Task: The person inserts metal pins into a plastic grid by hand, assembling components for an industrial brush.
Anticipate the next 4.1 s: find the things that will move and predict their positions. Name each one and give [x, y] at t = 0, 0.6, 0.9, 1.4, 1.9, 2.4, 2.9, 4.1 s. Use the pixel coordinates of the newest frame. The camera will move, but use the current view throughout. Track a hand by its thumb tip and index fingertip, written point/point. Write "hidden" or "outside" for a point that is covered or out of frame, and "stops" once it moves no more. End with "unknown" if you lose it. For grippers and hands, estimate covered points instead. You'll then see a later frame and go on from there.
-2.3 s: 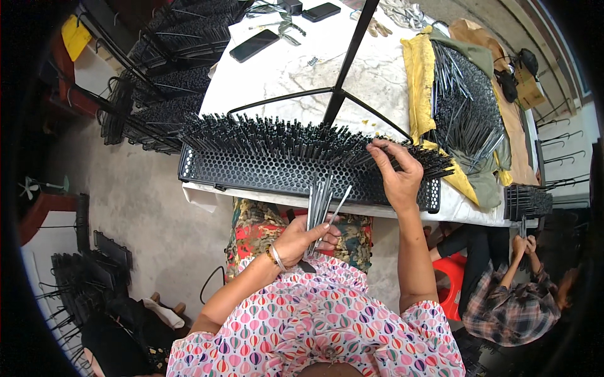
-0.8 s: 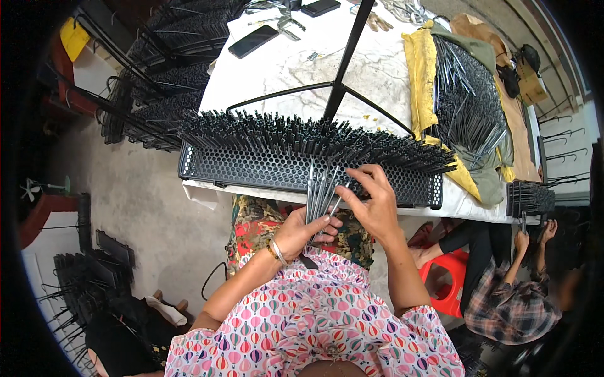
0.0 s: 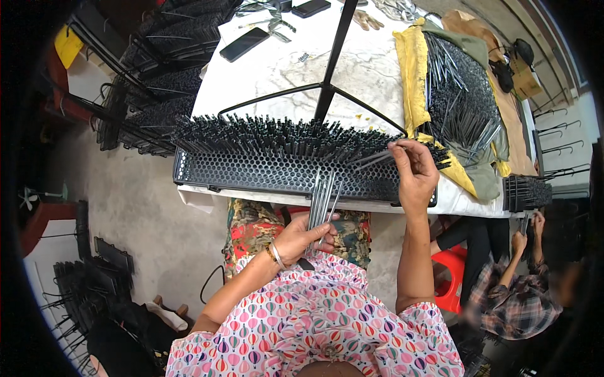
bundle of metal pins: [321, 205] [322, 206] [322, 206] [323, 205] [327, 206] [329, 206] [307, 195] [334, 205]
left hand: [328, 225]/[336, 217] [329, 223]/[336, 216] [327, 222]/[334, 216] [326, 222]/[334, 215] [330, 224]/[339, 219] [333, 220]/[340, 217] [312, 212]/[319, 204] [334, 222]/[345, 219]
right hand: [396, 150]/[397, 144] [383, 150]/[386, 143] [375, 151]/[378, 143] [366, 170]/[370, 159] [357, 180]/[355, 177] [408, 156]/[412, 150] [390, 157]/[395, 152] [349, 197]/[348, 188]

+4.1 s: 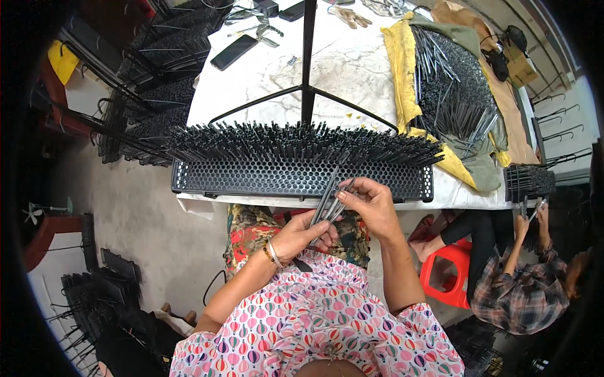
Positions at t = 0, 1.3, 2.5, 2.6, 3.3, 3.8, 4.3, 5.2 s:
bundle of metal pins: [327, 205] [333, 207] [333, 207] [332, 207] [338, 209] [332, 216] [327, 204] [319, 205]
left hand: [328, 222]/[338, 219] [331, 222]/[337, 216] [330, 220]/[339, 219] [329, 220]/[338, 219] [335, 228]/[341, 223] [331, 219]/[338, 213] [328, 218]/[332, 208] [324, 209]/[335, 207]
right hand: [340, 197]/[340, 188] [360, 183]/[362, 171] [384, 161]/[386, 151] [383, 167]/[384, 158] [363, 183]/[356, 183] [355, 198]/[350, 199] [338, 247]/[329, 234] [381, 199]/[383, 191]

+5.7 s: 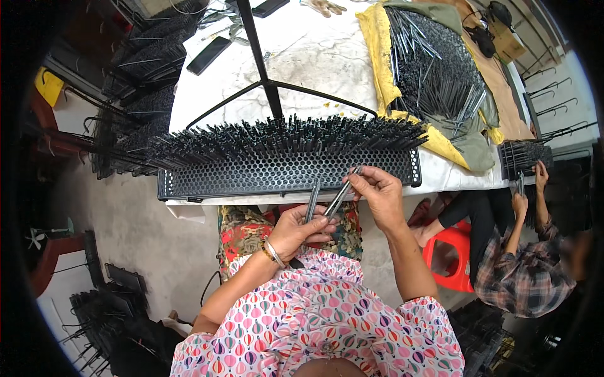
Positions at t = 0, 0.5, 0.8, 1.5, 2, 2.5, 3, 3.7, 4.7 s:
bundle of metal pins: [312, 205] [318, 213] [320, 212] [317, 205] [316, 198] [323, 199] [322, 201] [321, 205] [324, 206]
left hand: [324, 218]/[328, 211] [323, 215]/[334, 211] [322, 216]/[335, 212] [325, 213]/[334, 206] [324, 214]/[328, 206] [328, 209]/[337, 206] [327, 212]/[336, 209] stops
right hand: [354, 177]/[350, 171] [395, 141]/[395, 131] [388, 133]/[389, 123] [354, 176]/[350, 167] [360, 173]/[360, 163] [383, 135]/[393, 121] [370, 149]/[375, 141] [388, 136]/[391, 128] [377, 143]/[384, 136]

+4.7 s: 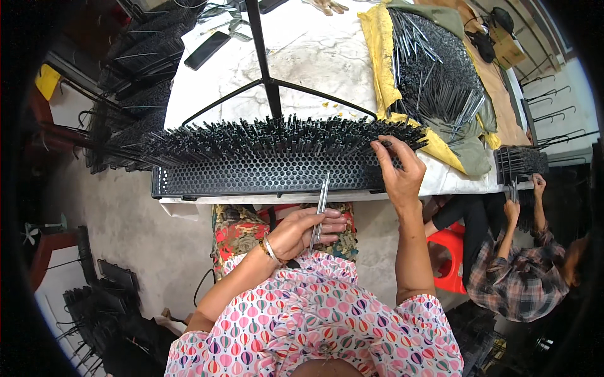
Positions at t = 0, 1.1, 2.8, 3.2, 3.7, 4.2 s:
right hand: [376, 147]/[384, 140] [331, 241]/[320, 232] [392, 142]/[397, 135] [383, 148]/[387, 138] [436, 125]/[443, 116] [418, 113]/[435, 93]

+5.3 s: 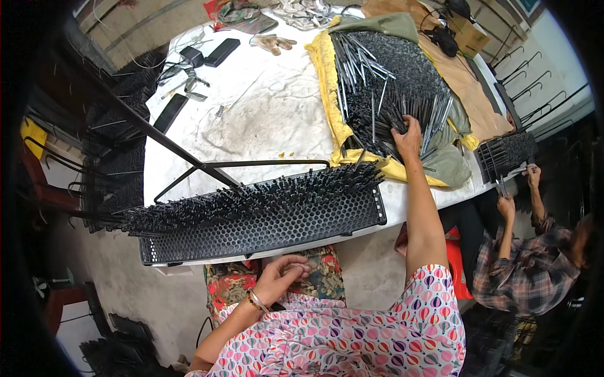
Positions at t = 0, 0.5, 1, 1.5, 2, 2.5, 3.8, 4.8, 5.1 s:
bundle of metal pins: [398, 124] [394, 128] [390, 128] [392, 127] [403, 123] [440, 117] [335, 247] [265, 251] [257, 252]
right hand: [394, 130]/[405, 118] [389, 134]/[398, 119] [385, 134]/[395, 116] [387, 136]/[396, 118] [396, 126]/[406, 116] [431, 112]/[440, 113] [320, 239]/[324, 230] [300, 268]/[300, 262] [294, 269]/[294, 262]

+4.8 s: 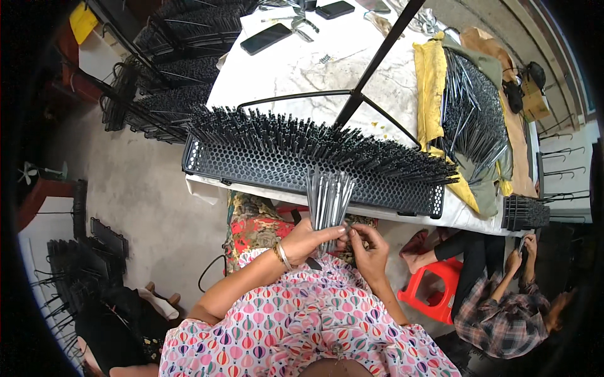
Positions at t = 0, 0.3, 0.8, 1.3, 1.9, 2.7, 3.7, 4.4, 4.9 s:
bundle of metal pins: [328, 205] [321, 203] [314, 201] [310, 202] [311, 212] [267, 200] [267, 191] [267, 195] [258, 192]
left hand: [339, 227]/[342, 225] [334, 228]/[337, 224] [329, 224]/[331, 220] [327, 223]/[330, 219] [323, 239]/[327, 226] [284, 220]/[290, 213] [287, 214]/[291, 211] [287, 217]/[290, 210] [276, 208]/[283, 204]
right hand: [353, 233]/[354, 227] [347, 232]/[348, 226] [343, 229]/[343, 223] [341, 230]/[341, 223] [340, 194]/[335, 198] [241, 122]/[243, 112] [187, 120]/[191, 110] [186, 133]/[180, 125] [233, 127]/[228, 118]

